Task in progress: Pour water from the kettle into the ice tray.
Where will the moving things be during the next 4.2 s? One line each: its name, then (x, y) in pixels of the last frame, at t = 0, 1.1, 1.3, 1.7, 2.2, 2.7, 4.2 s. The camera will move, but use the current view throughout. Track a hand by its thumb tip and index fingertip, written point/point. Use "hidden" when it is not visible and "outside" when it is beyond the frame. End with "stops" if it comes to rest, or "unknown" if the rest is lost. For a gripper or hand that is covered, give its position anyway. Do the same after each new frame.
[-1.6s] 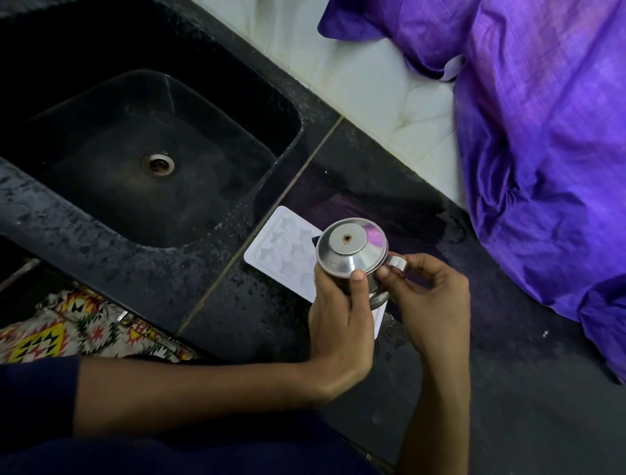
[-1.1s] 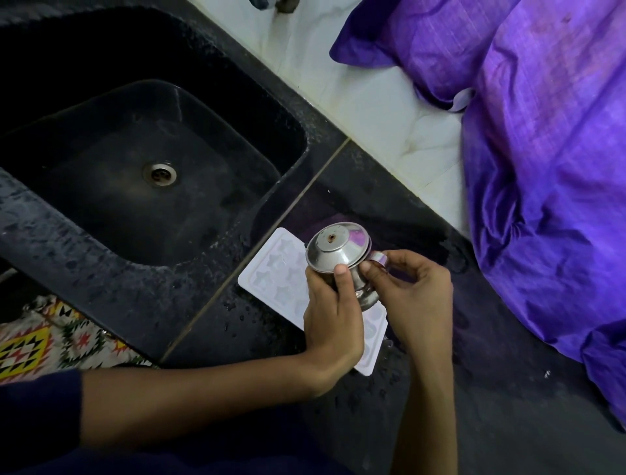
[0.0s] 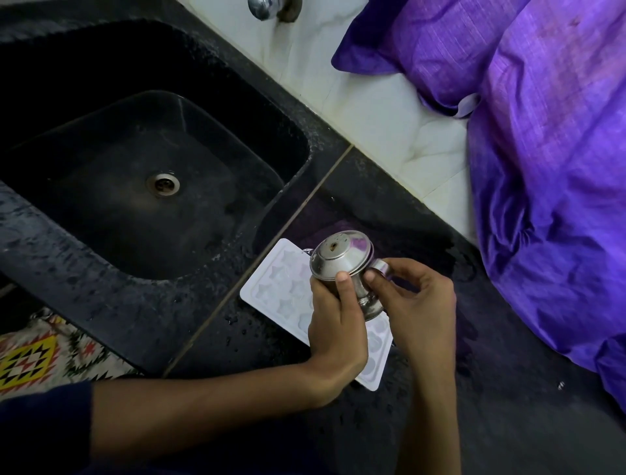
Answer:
small steel kettle: (347, 270) (341, 283) (341, 283) (344, 282) (333, 283) (328, 295) (366, 242)
left hand: (342, 270)/(336, 255) (339, 289)/(323, 266) (340, 289)/(325, 266) (345, 290)/(327, 265) (337, 293)/(312, 265) (326, 302)/(308, 280) (391, 259)/(345, 222)
right hand: (367, 272)/(369, 263) (369, 280)/(364, 276) (370, 280)/(364, 277) (374, 282)/(370, 277) (366, 284)/(357, 276) (357, 290)/(349, 291) (400, 265)/(400, 254)

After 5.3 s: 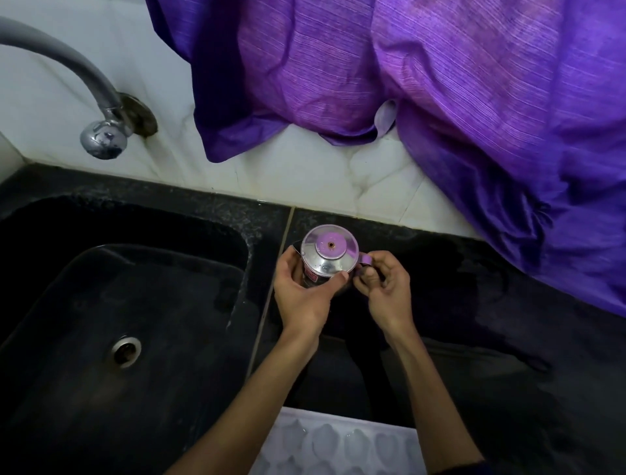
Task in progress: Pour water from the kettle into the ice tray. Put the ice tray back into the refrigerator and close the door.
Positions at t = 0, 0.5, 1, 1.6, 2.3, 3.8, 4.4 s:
white ice tray: (337, 465) (337, 465) (337, 465) (336, 467) (336, 470) outside hidden
left hand: (350, 276)/(301, 244) (347, 273)/(301, 242) (294, 315)/(253, 273) outside/(226, 431) outside/(228, 455) outside unknown
right hand: (366, 268)/(359, 262) (363, 264)/(357, 260) (400, 322)/(406, 294) outside/(445, 464) outside outside unknown

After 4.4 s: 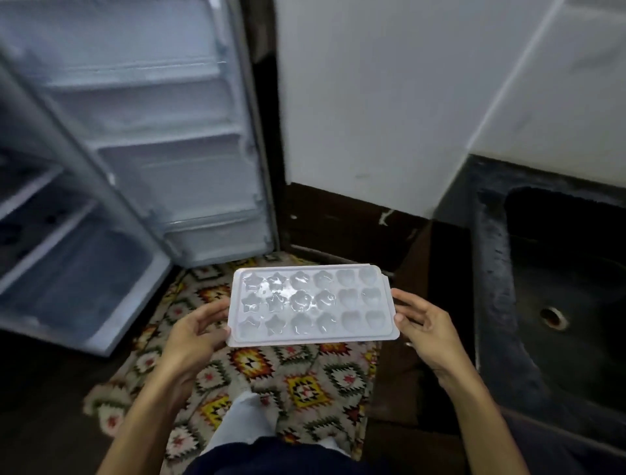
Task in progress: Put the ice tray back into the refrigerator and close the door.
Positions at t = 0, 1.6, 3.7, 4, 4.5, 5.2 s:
white ice tray: (312, 305) outside outside stops
left hand: (231, 333)/(235, 302) outside outside outside (3, 138)/outside (178, 113)/(156, 90)
right hand: (388, 312)/(387, 288) (38, 132)/(17, 124) outside outside (81, 143)/(54, 125) (250, 101)/(248, 80)

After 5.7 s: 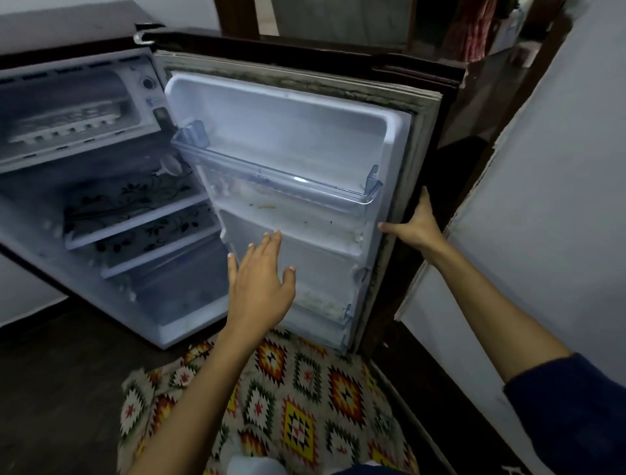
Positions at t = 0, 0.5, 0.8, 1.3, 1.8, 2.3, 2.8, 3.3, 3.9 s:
maroon refrigerator door: (293, 201) (289, 212) (282, 227) (170, 252) (94, 237) (39, 206) (27, 185) (32, 168) (24, 173)
left hand: (290, 259)/(273, 222) (293, 287)/(272, 249) (270, 331)/(245, 294) (193, 379)/(159, 342) (81, 394)/(12, 378) outside outside outside outside
right hand: (376, 224)/(426, 187) (357, 270)/(409, 214) (316, 354)/(356, 266) (248, 373)/(230, 354) (86, 354)/(97, 303) outside outside outside outside

